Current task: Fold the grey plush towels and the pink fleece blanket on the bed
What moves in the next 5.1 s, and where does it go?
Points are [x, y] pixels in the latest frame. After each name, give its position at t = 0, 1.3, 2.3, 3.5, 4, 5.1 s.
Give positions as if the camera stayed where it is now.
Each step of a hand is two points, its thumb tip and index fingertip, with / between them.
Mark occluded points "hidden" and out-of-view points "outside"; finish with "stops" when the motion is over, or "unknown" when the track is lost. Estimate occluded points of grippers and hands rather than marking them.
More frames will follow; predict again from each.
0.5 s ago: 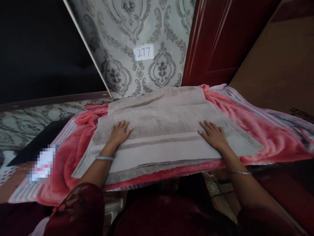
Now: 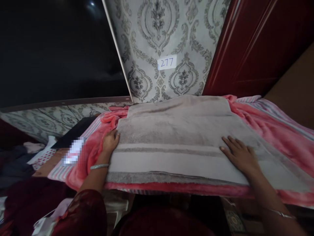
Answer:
grey plush towel: [178, 144] [174, 146] [172, 144] stops
left hand: [119, 134]/[117, 131] [114, 135]/[112, 137] [118, 124]/[119, 118] [137, 128]/[134, 123] [136, 124]/[133, 120] [136, 125]/[133, 121]
right hand: [222, 147]/[221, 138] [221, 147]/[221, 139] [221, 148]/[221, 139] [203, 128]/[203, 122] [206, 122]/[207, 117] [209, 134]/[209, 127]

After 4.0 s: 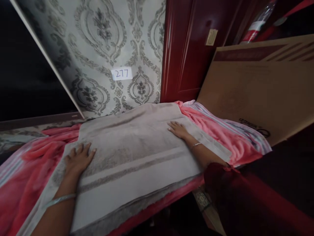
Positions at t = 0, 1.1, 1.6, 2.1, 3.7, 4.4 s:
left hand: [94, 149]/[89, 144] [95, 151]/[90, 145] [108, 158]/[108, 149] [109, 162]/[109, 152] [81, 186]/[80, 170] [134, 152]/[133, 142]
right hand: [168, 129]/[168, 124] [173, 139]/[171, 133] [174, 144]/[172, 136] [175, 144]/[173, 135] [198, 148]/[197, 141] [166, 138]/[164, 132]

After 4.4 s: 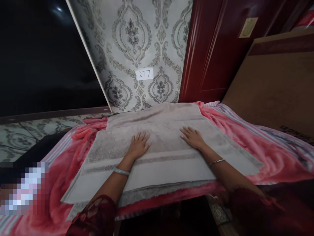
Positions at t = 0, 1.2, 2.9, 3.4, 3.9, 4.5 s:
left hand: [150, 144]/[150, 136] [140, 132]/[139, 126] [114, 134]/[111, 130] [127, 140]/[124, 134] [125, 136]/[123, 131] [123, 140]/[123, 136]
right hand: [181, 136]/[180, 130] [193, 127]/[194, 123] unknown

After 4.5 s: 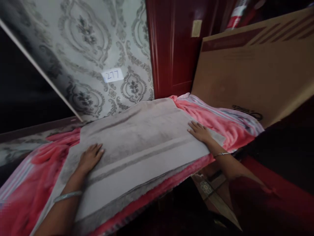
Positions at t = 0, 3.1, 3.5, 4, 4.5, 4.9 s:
grey plush towel: [142, 148] [143, 153] [159, 151] [157, 150] [163, 149] [162, 149]
left hand: [101, 151]/[101, 146] [73, 161]/[80, 153] [140, 153]/[144, 144] [98, 152]/[99, 150] [111, 153]/[111, 148] [117, 154]/[113, 146]

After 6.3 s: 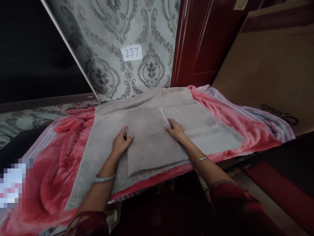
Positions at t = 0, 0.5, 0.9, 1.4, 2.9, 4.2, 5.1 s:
grey plush towel: [173, 136] [175, 135] [175, 135] [175, 135] [175, 135] [168, 131] [157, 139]
left hand: [132, 136]/[126, 126] [132, 137]/[126, 126] [131, 138]/[126, 127] [137, 124]/[133, 115] [144, 120]/[142, 114] [150, 134]/[150, 125] [138, 124]/[135, 119]
right hand: [166, 128]/[166, 119] [158, 119]/[158, 109] [150, 119]/[152, 113] [150, 119]/[152, 112] [151, 132]/[150, 121] [215, 123]/[214, 118] [148, 144]/[139, 133]

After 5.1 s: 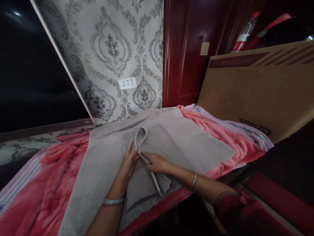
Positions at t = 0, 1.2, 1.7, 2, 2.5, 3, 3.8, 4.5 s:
right hand: [147, 167]/[137, 156] [155, 159]/[151, 152] [152, 169]/[148, 160] [142, 203]/[137, 182] [141, 200]/[135, 185] [146, 192]/[139, 192] [145, 168]/[141, 164] [150, 140]/[150, 133]

